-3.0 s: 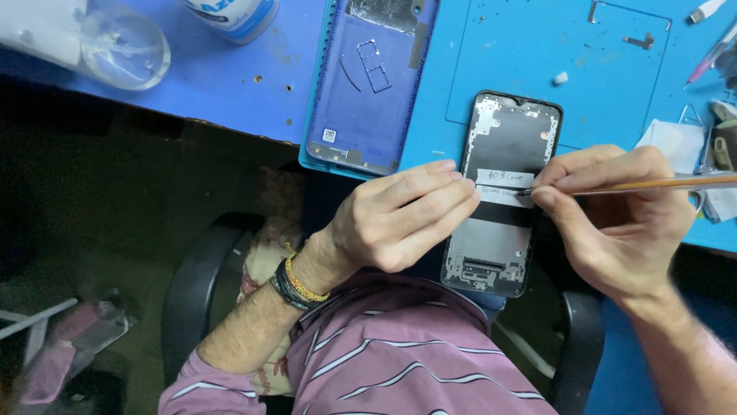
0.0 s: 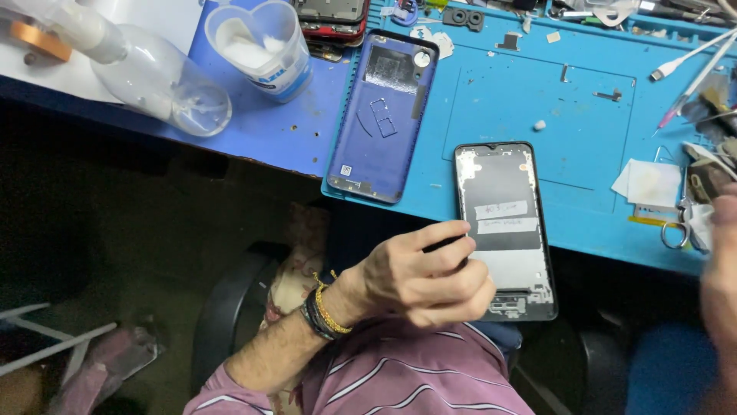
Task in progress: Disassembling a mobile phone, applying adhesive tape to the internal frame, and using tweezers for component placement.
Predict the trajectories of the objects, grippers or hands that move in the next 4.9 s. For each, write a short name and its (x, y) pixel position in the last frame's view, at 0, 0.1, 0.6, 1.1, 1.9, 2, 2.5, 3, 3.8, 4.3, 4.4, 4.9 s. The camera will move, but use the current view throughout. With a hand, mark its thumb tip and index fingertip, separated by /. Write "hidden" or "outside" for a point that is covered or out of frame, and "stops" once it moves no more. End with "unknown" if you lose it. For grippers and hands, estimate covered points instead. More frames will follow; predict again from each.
black phone frame with white tape labels: (504, 231) (514, 233) (525, 194) (531, 197) stops
thin dark strip: (363, 124) (363, 124) (363, 124) (382, 123) (418, 122) (451, 132) (502, 146) (570, 157) (559, 162) stops
left hand: (480, 281)/(487, 282) (497, 292)/(498, 294) (577, 274)/(577, 272) (364, 109)/(358, 137) (418, 103)/(420, 110) (449, 113)/(451, 119) (477, 123)/(493, 126) (510, 212)/(515, 140) (512, 252)/(523, 150) (511, 255)/(537, 163) (525, 254)/(547, 163) (529, 243)/(560, 157)
right hand: (691, 211)/(683, 213) (632, 231)/(636, 215) (586, 178)/(561, 162) (579, 178)/(579, 167) (533, 167)/(535, 158) (499, 159)/(498, 151) (504, 161)/(504, 168) (572, 163)/(577, 174) (583, 165)/(587, 155) outside outside outside

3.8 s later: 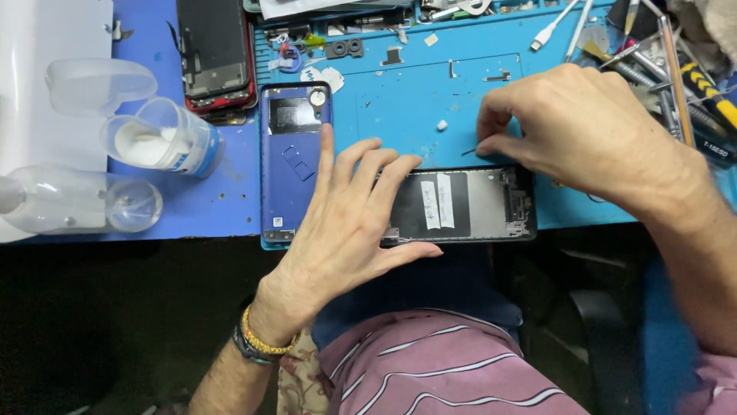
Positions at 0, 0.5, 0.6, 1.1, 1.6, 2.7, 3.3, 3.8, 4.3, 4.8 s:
small white cotton ball: (441, 124) (441, 124) (441, 124) (441, 124) (448, 118) hidden hidden (37, 307) (33, 307) (28, 315)
clear spray bottle: (69, 201) (69, 201) (69, 201) (69, 201) (69, 201) (69, 201) (193, 317) (174, 327) (185, 325) (177, 330)
left hand: (441, 253)/(416, 160) (441, 257)/(427, 170) (451, 253)/(437, 167) (456, 241)/(447, 158) (380, 304)/(376, 305) outside (18, 322)/(40, 288) outside outside outside
right hand: (491, 148)/(494, 138) (725, 146)/(729, 151) outside (677, 186)/(692, 195) (448, 128)/(448, 119) outside (74, 403)/(98, 351) outside/(106, 356) outside/(124, 352) outside/(111, 361)

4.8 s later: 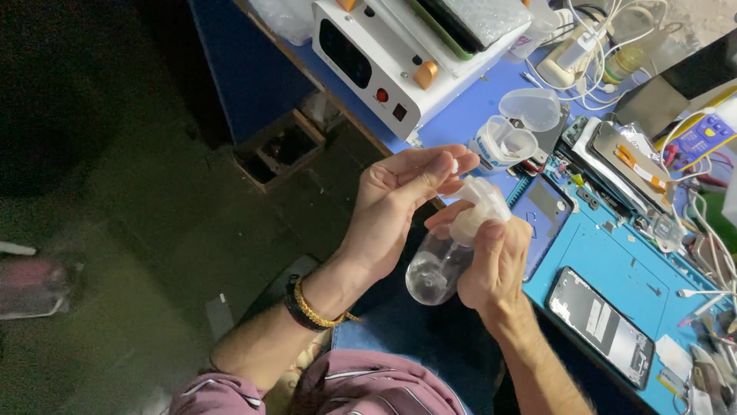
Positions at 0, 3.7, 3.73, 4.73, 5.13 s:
clear spray bottle: (449, 247) hidden hidden (445, 135) (445, 135)
left hand: (450, 163)/(462, 155) (515, 332)/(526, 324) (515, 332)/(526, 324) (591, 380)/(599, 374) (608, 393)/(605, 382)
right hand: (501, 225)/(432, 227) outside outside (732, 402)/outside outside

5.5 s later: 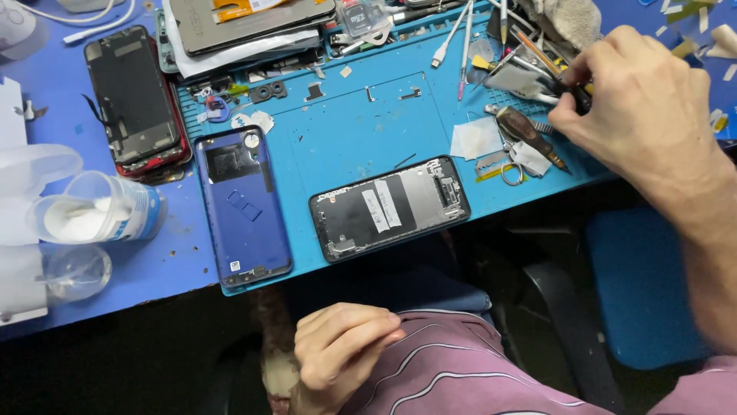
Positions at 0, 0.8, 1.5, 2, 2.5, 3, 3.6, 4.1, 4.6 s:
small white cotton ball: hidden hidden (407, 247) (413, 249) (471, 131) (435, 155) (411, 154) (431, 139) (442, 133)
black curved tweezers: (573, 92) (499, 211) (453, 246) (454, 245) (511, 138) (474, 153) (448, 150) (469, 140) (482, 135)
left hand: (403, 328)/(397, 320) (395, 270)/(389, 269) (411, 244)/(373, 216) (420, 247)/(399, 221) (451, 235)/(379, 167) (441, 206)/(384, 162) (445, 199)/(385, 156) (458, 203)/(395, 159) (463, 205)/(407, 154)
right hand: (570, 95)/(582, 79) (497, 220)/(505, 199) (446, 247)/(459, 236) (448, 247)/(456, 236) (501, 133)/(512, 133) (468, 146)/(472, 143) (443, 142)/(444, 141) (464, 130)/(470, 128) (475, 125)/(483, 127)

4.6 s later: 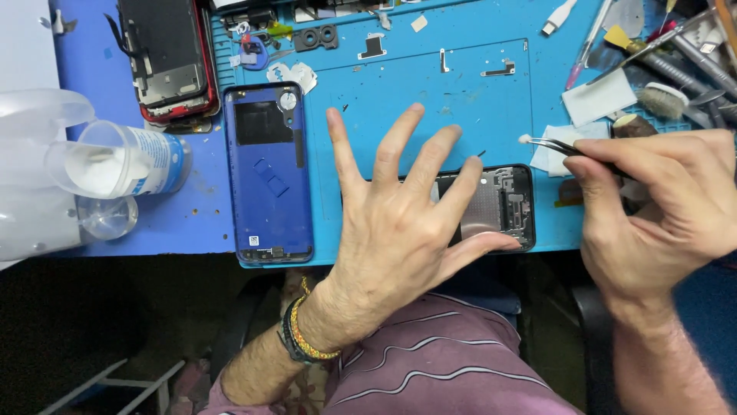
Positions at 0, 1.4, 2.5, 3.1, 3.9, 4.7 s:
thin dark strip: (477, 157) (475, 121) stops
small white cotton ball: (525, 138) (530, 136) (468, 134) (495, 106) (472, 131) (468, 132)
black curved tweezers: (582, 154) (585, 153) (517, 151) (539, 130) (520, 147) (517, 149)
left hand: (525, 247)/(471, 164) (519, 256)/(466, 124) (526, 262)/(453, 133) stops
right hand: (576, 140)/(588, 143) (582, 139)/(595, 143) (519, 140)/(513, 134) (546, 117)/(536, 115) (520, 134)/(512, 133) (526, 139)/(507, 137)

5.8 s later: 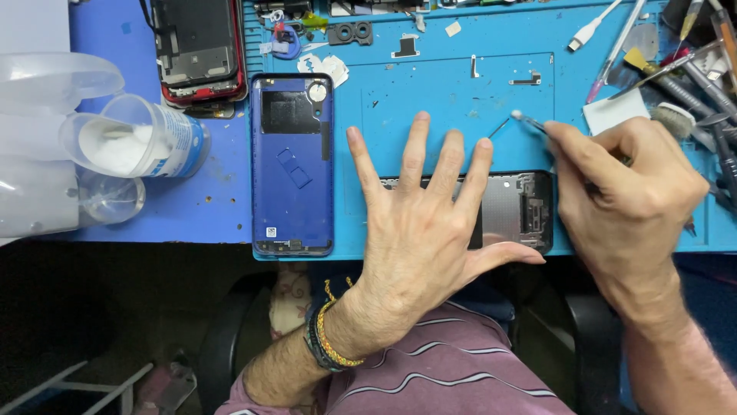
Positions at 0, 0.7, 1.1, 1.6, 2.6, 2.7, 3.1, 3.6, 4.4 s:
thin dark strip: (499, 128) (499, 128) (499, 128) (497, 129) (498, 135) (504, 142) stops
small white cotton ball: (516, 114) (498, 128) (533, 109) (584, 91) (567, 113) (567, 113) (569, 113) (566, 115) (492, 145)
black curved tweezers: (561, 138) (545, 146) (577, 137) (626, 130) (615, 148) (615, 148) (617, 150) (614, 149) (539, 165)
left hand: (547, 264)/(481, 140) (547, 265)/(482, 142) (550, 263)/(482, 144) (445, 143)/(463, 160) (487, 142)/(477, 148) (489, 140)/(478, 152) (467, 140)/(452, 150) (472, 136)/(466, 128) (543, 251)/(481, 150)
right hand: (560, 125)/(550, 122) (541, 136)/(537, 130) (578, 125)/(582, 117) (625, 120)/(642, 109) (607, 138)/(624, 129) (607, 137)/(626, 130) (615, 139)/(629, 128) (612, 140)/(626, 129) (540, 153)/(532, 151)

